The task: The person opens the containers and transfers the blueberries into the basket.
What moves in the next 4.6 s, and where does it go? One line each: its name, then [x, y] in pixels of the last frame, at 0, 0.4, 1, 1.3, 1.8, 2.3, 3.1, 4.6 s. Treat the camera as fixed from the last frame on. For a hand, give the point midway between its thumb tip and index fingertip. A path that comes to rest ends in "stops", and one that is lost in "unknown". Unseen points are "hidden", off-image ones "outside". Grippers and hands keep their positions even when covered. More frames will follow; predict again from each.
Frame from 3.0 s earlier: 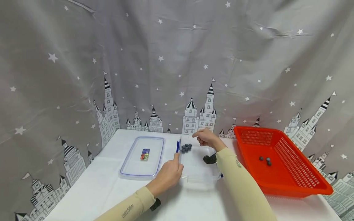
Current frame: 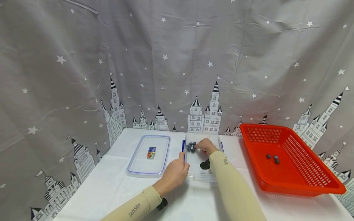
blueberry: [195, 147] [196, 146] [198, 138] [201, 135] [214, 130] [228, 128] [249, 128] [274, 150]
right hand: [189, 148] [190, 146] [191, 138] [195, 135] [208, 131] [221, 129] [242, 128] [270, 151]

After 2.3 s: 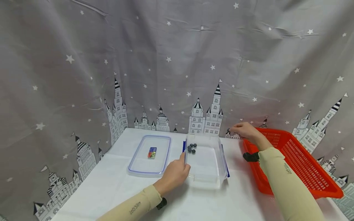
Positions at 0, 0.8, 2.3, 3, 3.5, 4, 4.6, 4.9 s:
blueberry: [229, 130] [250, 130] [273, 153] [275, 159] stops
right hand: [222, 131] [243, 131] [270, 154] [270, 158] [260, 148] [245, 136] [228, 132] [220, 132]

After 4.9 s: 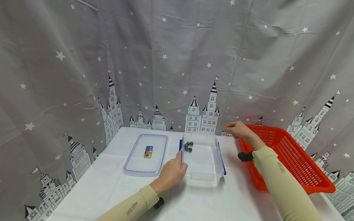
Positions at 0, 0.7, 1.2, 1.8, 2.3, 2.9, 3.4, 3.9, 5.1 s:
right hand: [216, 130] [197, 131] [189, 134] [186, 140] [185, 144] [184, 147] [184, 148] [184, 149] [187, 142]

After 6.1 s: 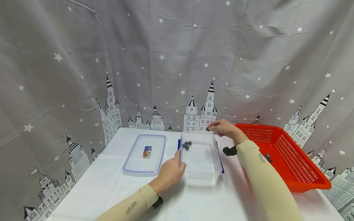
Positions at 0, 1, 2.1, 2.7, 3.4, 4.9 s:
blueberry: [208, 129] [238, 132] [260, 154] [261, 162] stops
right hand: [202, 129] [231, 132] [255, 155] [247, 147] [222, 130] [185, 139]

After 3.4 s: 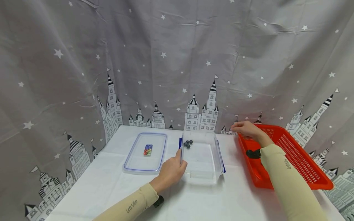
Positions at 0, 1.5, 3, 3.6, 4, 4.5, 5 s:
blueberry: [188, 147] [188, 147] [189, 147] [189, 147] [189, 147] [189, 144] [194, 140]
right hand: [223, 129] [186, 138] [182, 146] [182, 147] [183, 148] [183, 144] [187, 138]

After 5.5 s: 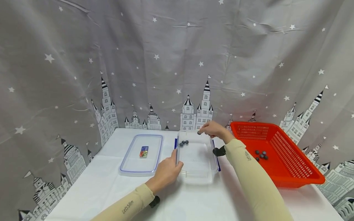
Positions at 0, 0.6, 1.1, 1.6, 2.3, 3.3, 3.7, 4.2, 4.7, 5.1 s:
blueberry: [199, 133] [218, 129] [233, 132] [247, 142] [255, 153] hidden hidden [256, 157] stops
right hand: [193, 133] [213, 129] [228, 132] [242, 143] [249, 153] [224, 128] [210, 128] [191, 130] [181, 137] [181, 141]

